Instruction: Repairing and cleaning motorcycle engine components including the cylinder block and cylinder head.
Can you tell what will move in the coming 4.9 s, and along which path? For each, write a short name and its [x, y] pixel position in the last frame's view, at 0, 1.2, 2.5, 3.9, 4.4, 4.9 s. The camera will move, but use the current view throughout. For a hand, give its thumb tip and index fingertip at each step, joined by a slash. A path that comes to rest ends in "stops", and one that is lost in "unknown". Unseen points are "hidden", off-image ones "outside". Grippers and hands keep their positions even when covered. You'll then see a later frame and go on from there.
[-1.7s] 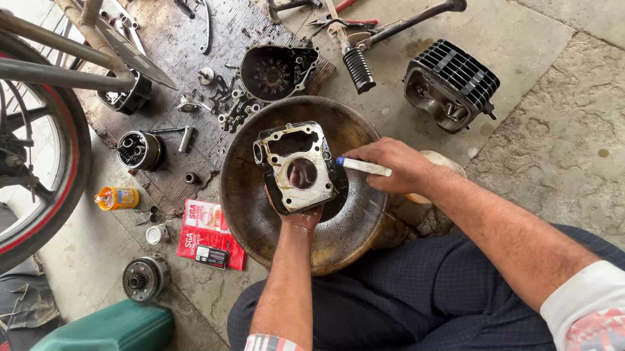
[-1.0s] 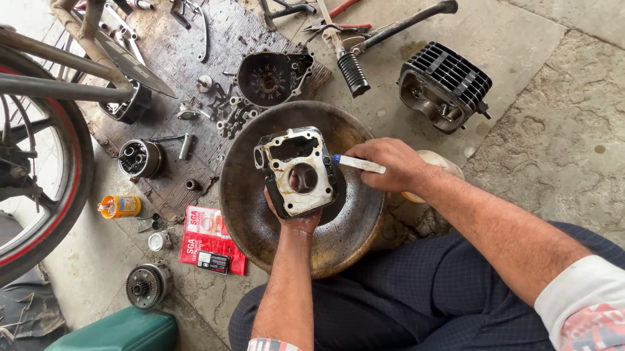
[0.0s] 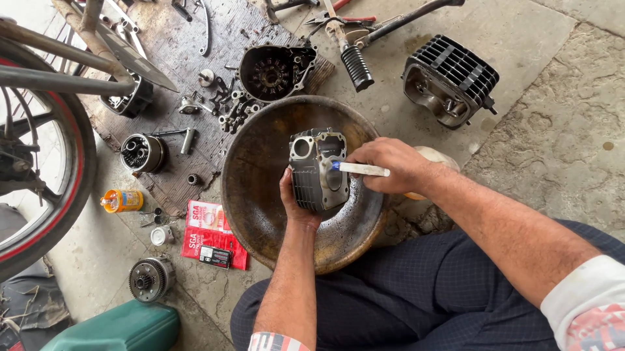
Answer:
finned engine cylinder block: [318, 171] [305, 166] [310, 166] [322, 170] stops
spray bottle with blue nozzle: [404, 172] [405, 181] [400, 187] [397, 176] stops
left hand: [286, 170]/[304, 159] [276, 176]/[290, 158] [282, 172]/[300, 153] [293, 170]/[312, 156] [296, 171]/[316, 159] [297, 172]/[317, 162]
right hand: [368, 178]/[349, 164] [365, 193]/[344, 190] [368, 204]/[341, 193] [369, 178]/[351, 167] [368, 179]/[353, 169] [369, 176]/[351, 164]

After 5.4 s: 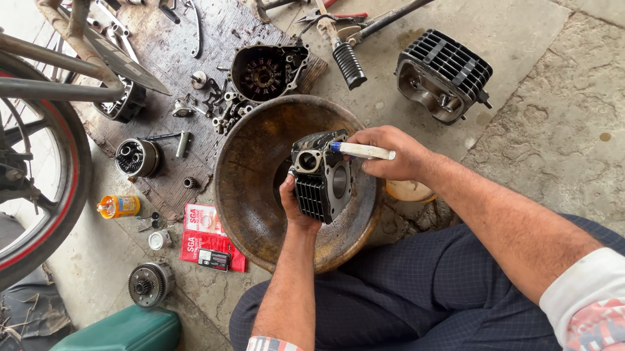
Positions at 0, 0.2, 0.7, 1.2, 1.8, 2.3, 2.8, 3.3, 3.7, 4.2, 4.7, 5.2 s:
finned engine cylinder block: [321, 175] [323, 176] [321, 176] [320, 176] [320, 177] [313, 178] [309, 179] [311, 180] [304, 183] [302, 183] [306, 183] [297, 179]
left hand: [289, 176]/[311, 160] [292, 175]/[313, 161] [291, 174]/[313, 162] [293, 175]/[313, 163] [293, 175]/[314, 164] [283, 177]/[305, 158] [275, 180]/[296, 160] [277, 180]/[300, 157] [271, 185]/[298, 161] [271, 184]/[296, 164] [274, 187]/[295, 158] [267, 187]/[289, 162]
right hand: [366, 165]/[346, 156] [366, 163]/[348, 156] [367, 164]/[349, 153] [366, 164]/[350, 154] [366, 165]/[356, 157] [365, 161]/[348, 149] [365, 162]/[349, 148] [363, 165]/[355, 155] [366, 174]/[347, 161] [364, 178]/[350, 169] [360, 184]/[344, 167] [377, 150]/[358, 129]

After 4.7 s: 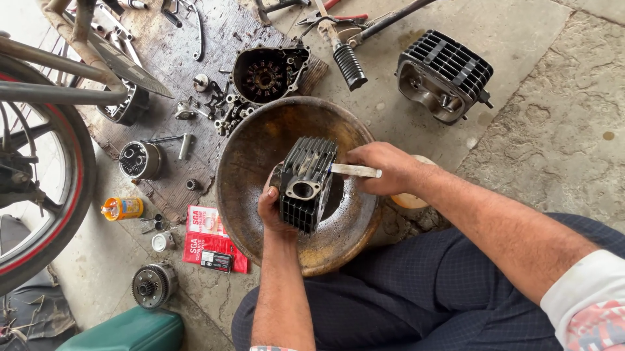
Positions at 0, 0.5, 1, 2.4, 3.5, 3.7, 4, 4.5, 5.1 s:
finned engine cylinder block: [306, 183] [296, 180] [294, 182] [313, 183] [319, 181] [308, 172] [310, 166] [306, 165] [305, 163]
spray bottle with blue nozzle: [398, 178] [401, 157] [416, 156] stops
left hand: [274, 187]/[294, 159] [266, 188]/[289, 163] [264, 195]/[287, 157] [279, 191]/[299, 162] [287, 194]/[297, 162] [284, 191]/[284, 164] [296, 188]/[282, 165] [296, 187]/[277, 166] [304, 185]/[277, 168]
right hand: [359, 185]/[343, 167] [376, 151]/[357, 130] [477, 157]/[472, 93] [374, 224]/[336, 178] [366, 224]/[333, 189] [377, 187]/[355, 154] [366, 200]/[348, 166] [348, 218]/[329, 162] [376, 199]/[330, 159]

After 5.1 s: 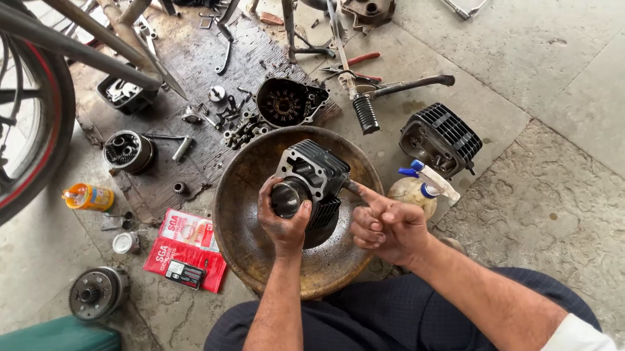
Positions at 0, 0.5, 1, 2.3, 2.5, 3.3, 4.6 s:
finned engine cylinder block: [311, 182] [311, 183] [312, 183] [308, 189] [306, 189] [286, 183] [308, 182]
left hand: [305, 202]/[282, 181] [309, 201]/[283, 182] [305, 201]/[283, 179] [301, 198]/[281, 181] [299, 199]/[280, 183] [279, 193]/[262, 184] [301, 202]/[278, 181]
right hand: [386, 219]/[342, 181] [358, 213]/[338, 182] [348, 232]/[332, 181] [362, 219]/[341, 179] [353, 237]/[333, 187] [335, 233]/[334, 216] [346, 237]/[334, 204]

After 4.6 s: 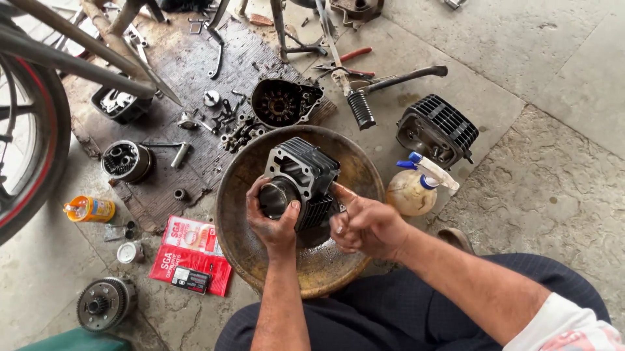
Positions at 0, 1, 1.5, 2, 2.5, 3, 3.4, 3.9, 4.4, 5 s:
left hand: [294, 201]/[270, 182] [292, 199]/[269, 182] [288, 200]/[269, 183] [288, 205]/[265, 184] [282, 203]/[261, 185] [286, 209]/[267, 187] [283, 209]/[264, 189] stops
right hand: [343, 234]/[330, 202] [342, 229]/[346, 227] [350, 225]/[359, 222] [355, 229]/[319, 184] [347, 212]/[350, 207] [352, 227]/[315, 179] [339, 225]/[343, 208] [329, 235]/[313, 182] [330, 249]/[306, 189] [338, 226]/[343, 214]

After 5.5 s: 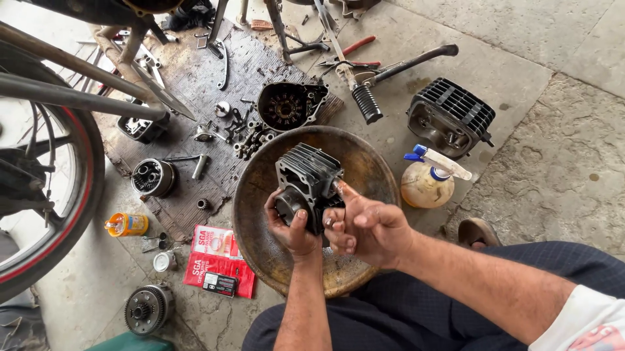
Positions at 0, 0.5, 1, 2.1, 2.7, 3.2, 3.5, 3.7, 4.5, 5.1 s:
finned engine cylinder block: [309, 186] [309, 190] [311, 191] [319, 194] [298, 191] [301, 191] [311, 193] [311, 195] [323, 199] [322, 197]
spray bottle with blue nozzle: [430, 180] [430, 180] [430, 180] [430, 180] [430, 180] [412, 194] [418, 194] [419, 193] [422, 189] [417, 193]
left hand: [299, 212]/[280, 192] [286, 207]/[287, 190] [287, 205]/[295, 188] [297, 207]/[292, 190] [277, 205]/[274, 189] [284, 202]/[275, 190] [298, 202]/[282, 190] [296, 202]/[282, 190] [303, 200]/[303, 188] [302, 202]/[309, 187]
right hand: [359, 222]/[320, 176] [353, 206]/[354, 183] [334, 232]/[326, 174] [346, 220]/[339, 178] [445, 203]/[441, 134] [380, 193]/[370, 171] [364, 195]/[357, 180] [362, 188]/[363, 177] [361, 191]/[360, 177] [357, 201]/[356, 190]

